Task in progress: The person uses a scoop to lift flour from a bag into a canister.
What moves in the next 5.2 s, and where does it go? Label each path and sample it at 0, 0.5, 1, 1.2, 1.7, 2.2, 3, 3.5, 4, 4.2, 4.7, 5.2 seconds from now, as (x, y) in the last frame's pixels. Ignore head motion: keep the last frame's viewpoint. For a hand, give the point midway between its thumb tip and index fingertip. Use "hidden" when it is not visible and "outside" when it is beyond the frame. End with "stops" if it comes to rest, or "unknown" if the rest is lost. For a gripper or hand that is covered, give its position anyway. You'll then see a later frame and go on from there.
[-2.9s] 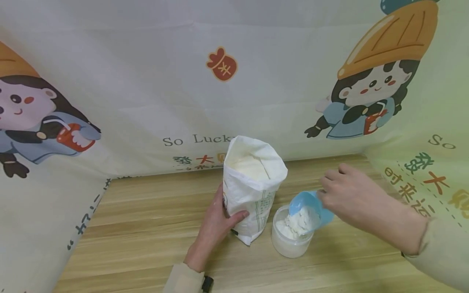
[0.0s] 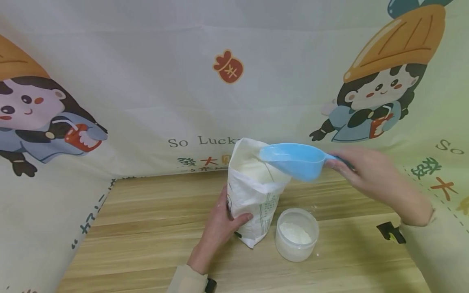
light blue plastic scoop: (300, 160) (282, 159) (275, 167) (274, 167) (272, 170) (267, 173) (261, 172) stops
right hand: (313, 161) (297, 157) (285, 159) (285, 161) (280, 161) (273, 165) (268, 167) (268, 170) stops

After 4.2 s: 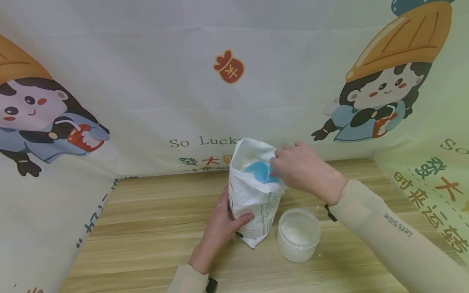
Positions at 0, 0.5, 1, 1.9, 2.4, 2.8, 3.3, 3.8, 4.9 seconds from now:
light blue plastic scoop: (262, 173) (263, 172) (263, 172) (266, 169) (267, 168) (267, 168) (268, 167) (274, 163) (307, 162)
right hand: (267, 171) (269, 172) (270, 172) (276, 170) (279, 172) (279, 173) (282, 172) (289, 168) (319, 167)

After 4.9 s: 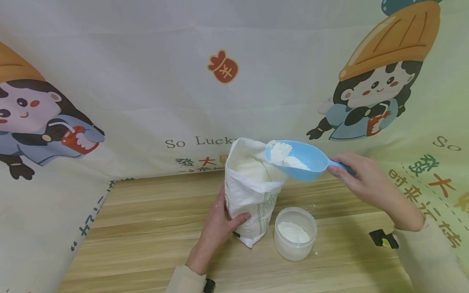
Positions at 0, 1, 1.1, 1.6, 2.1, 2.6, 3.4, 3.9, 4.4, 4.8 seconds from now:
light blue plastic scoop: (302, 160) (331, 182) (332, 184) (337, 196) (331, 208) (327, 214) (326, 214) stops
right hand: (315, 166) (343, 185) (344, 186) (349, 195) (343, 205) (338, 208) (333, 208) (336, 209) (335, 204) (330, 205)

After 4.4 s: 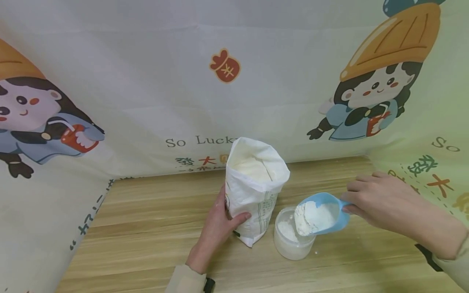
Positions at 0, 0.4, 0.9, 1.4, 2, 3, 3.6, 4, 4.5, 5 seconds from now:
light blue plastic scoop: (325, 213) (323, 213) (320, 213) (318, 214) (314, 214) (316, 214) (322, 211) (329, 204) (329, 185) (312, 161)
right hand: (335, 204) (330, 204) (325, 203) (321, 204) (318, 204) (326, 205) (333, 208) (341, 203) (348, 187) (332, 166)

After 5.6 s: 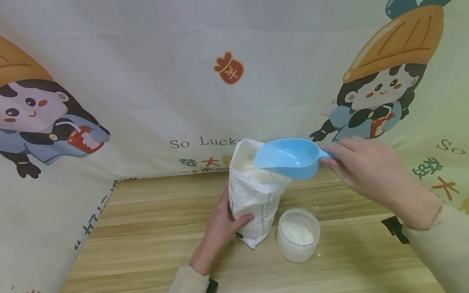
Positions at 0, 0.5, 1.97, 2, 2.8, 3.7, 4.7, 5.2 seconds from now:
light blue plastic scoop: (293, 158) (284, 162) (270, 169) (269, 169) (261, 171) (257, 172) (260, 173) (262, 173)
right hand: (311, 158) (302, 162) (278, 162) (277, 162) (268, 167) (263, 172) (265, 173) (268, 173)

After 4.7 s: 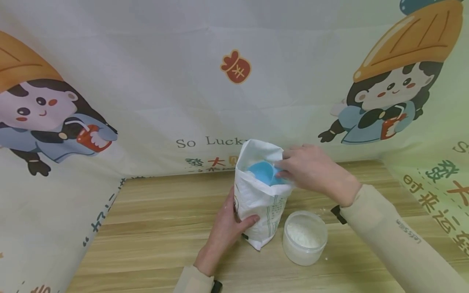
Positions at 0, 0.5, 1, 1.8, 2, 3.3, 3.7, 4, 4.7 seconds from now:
light blue plastic scoop: (266, 173) (268, 174) (270, 173) (273, 170) (273, 169) (286, 161) (299, 162) (310, 164) (334, 178)
right hand: (272, 174) (275, 174) (278, 174) (285, 169) (286, 169) (300, 166) (312, 167) (322, 168) (345, 181)

